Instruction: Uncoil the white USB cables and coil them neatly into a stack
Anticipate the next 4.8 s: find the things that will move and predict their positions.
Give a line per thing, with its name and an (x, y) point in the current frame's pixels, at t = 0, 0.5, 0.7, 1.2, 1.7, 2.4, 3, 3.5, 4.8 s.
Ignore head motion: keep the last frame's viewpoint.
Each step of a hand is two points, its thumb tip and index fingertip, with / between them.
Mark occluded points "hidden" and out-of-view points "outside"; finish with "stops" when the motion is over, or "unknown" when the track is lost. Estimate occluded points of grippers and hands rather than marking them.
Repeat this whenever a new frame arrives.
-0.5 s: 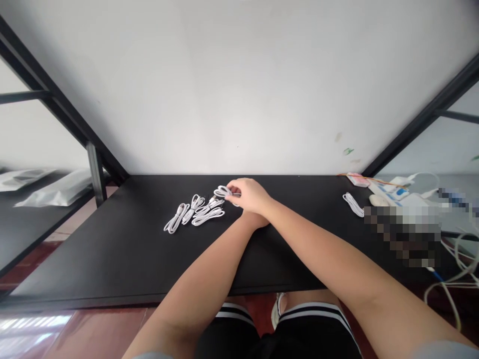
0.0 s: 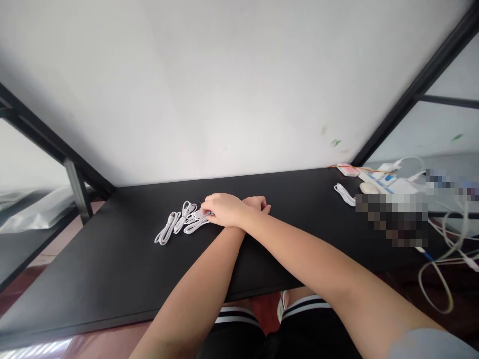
white USB cable: (344, 194) (344, 194) (344, 194) (345, 196) (345, 198) (265, 190) (266, 194) (266, 192) (263, 192)
left hand: (270, 208)/(264, 211) (270, 199)/(273, 208) (267, 202)/(262, 209) (267, 201)/(261, 208) (266, 200)/(260, 207) (261, 187)/(255, 186) (261, 192)/(259, 192) (262, 189)/(259, 195) (259, 186)/(257, 192)
right hand: (211, 214)/(208, 219) (241, 215)/(234, 218) (282, 190)/(277, 184) (327, 192)/(330, 189) (337, 194)/(337, 188) (272, 196)/(268, 191) (265, 200)/(263, 196) (266, 198)/(262, 196) (262, 199)/(263, 198)

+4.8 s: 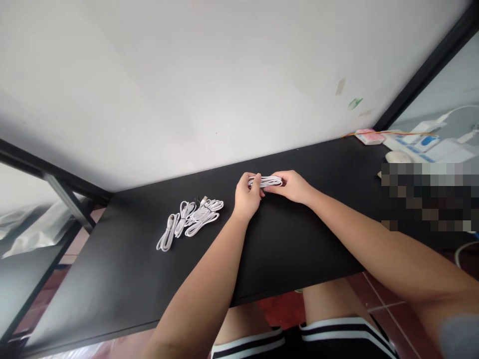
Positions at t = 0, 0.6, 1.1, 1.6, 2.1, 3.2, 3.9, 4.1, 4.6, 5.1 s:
white USB cable: (265, 182) (255, 185) (262, 183) (265, 183) (264, 186) (266, 184) (258, 171) (269, 165) (264, 178) (265, 182)
left hand: (260, 174)/(259, 181) (246, 174)/(247, 184) (261, 177)/(254, 179) (264, 180)/(264, 180) (266, 180)/(269, 186) (258, 173)/(260, 175) (220, 166)/(228, 173) (223, 166)/(231, 173) (238, 166)/(247, 168) (238, 169)/(246, 171)
right hand: (265, 189)/(267, 187) (268, 197)/(264, 183) (269, 184)/(269, 184) (274, 174)/(270, 188) (267, 192)/(268, 188) (280, 168)/(272, 168) (318, 137)/(308, 149) (328, 134)/(316, 146) (295, 153)/(283, 163) (289, 157)/(278, 165)

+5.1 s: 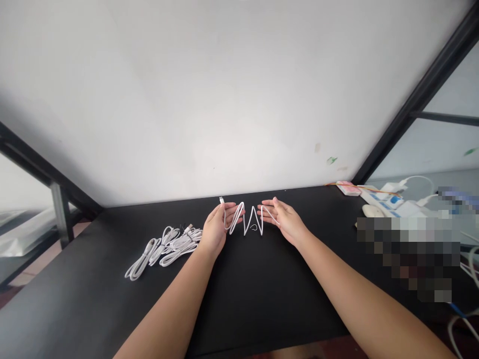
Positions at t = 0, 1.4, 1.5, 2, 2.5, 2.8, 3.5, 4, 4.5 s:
left hand: (225, 202)/(233, 206) (231, 206)/(237, 207) (231, 207)/(237, 207) (230, 208)/(235, 209) (228, 207)/(235, 210) (233, 208)/(237, 211) (236, 208)/(241, 212) (238, 206)/(241, 212) (251, 219)/(246, 219)
right hand: (272, 198)/(263, 204) (270, 200)/(262, 206) (270, 200)/(261, 206) (271, 200)/(263, 208) (273, 200)/(266, 208) (271, 200)/(265, 208) (268, 200)/(265, 213) (269, 202)/(269, 215) (263, 209)/(266, 210)

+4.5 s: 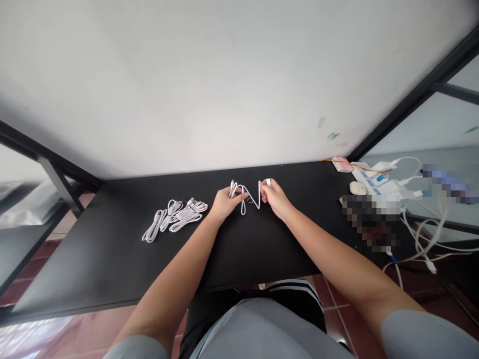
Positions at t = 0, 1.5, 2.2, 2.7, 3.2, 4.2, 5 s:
white USB cable: (245, 194) (249, 214) (270, 197) (266, 188) (255, 186) (253, 195) (257, 185)
small white twist tie: (250, 200) (250, 200) (250, 200) (253, 202) (236, 189) (250, 183) hidden
left hand: (248, 194)/(244, 193) (254, 222)/(253, 225) (246, 203)/(249, 198) (252, 202)/(251, 201) (239, 183)/(236, 185) (251, 181)/(249, 182) (253, 182)/(250, 182)
right hand: (259, 185)/(262, 186) (246, 206)/(248, 211) (278, 186)/(279, 193) (274, 176)/(275, 183) (260, 175)/(262, 181) (252, 182)/(254, 188) (260, 172)/(262, 180)

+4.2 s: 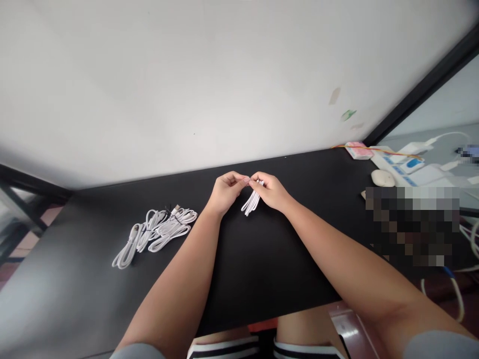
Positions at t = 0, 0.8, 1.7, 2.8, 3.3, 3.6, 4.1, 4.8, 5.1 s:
white USB cable: (254, 197) (257, 184) (255, 188) (252, 190) (253, 192) (251, 192) (245, 178) (248, 180) (250, 179)
left hand: (250, 179)/(246, 181) (252, 181)/(248, 181) (254, 185)/(253, 185) (255, 183)/(251, 188) (259, 188)/(258, 189) (256, 186)/(256, 189) (246, 175)/(251, 175) (249, 176)/(254, 180) (254, 180)/(258, 182)
right hand: (250, 181)/(253, 187) (259, 168)/(264, 178) (257, 170)/(260, 180) (254, 172)/(259, 181) (251, 173)/(257, 182) (254, 171)/(254, 179) (251, 175)/(253, 177) (250, 178)/(255, 171) (250, 179)/(257, 172)

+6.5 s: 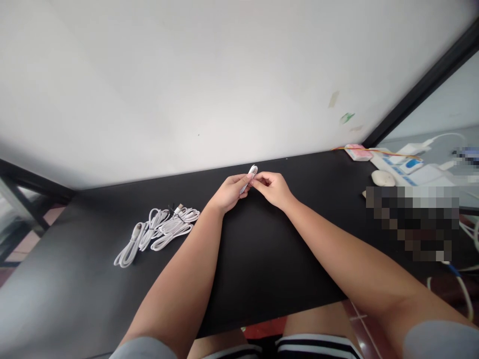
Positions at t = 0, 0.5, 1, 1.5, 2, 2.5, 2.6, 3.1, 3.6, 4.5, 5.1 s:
left hand: (254, 175)/(255, 185) (251, 174)/(254, 180) (250, 174)/(253, 179) (257, 184)/(261, 180) (256, 183)/(260, 182) (254, 183)/(263, 181) (254, 182)/(263, 180) (254, 181)/(259, 183) (254, 173)/(255, 179) stops

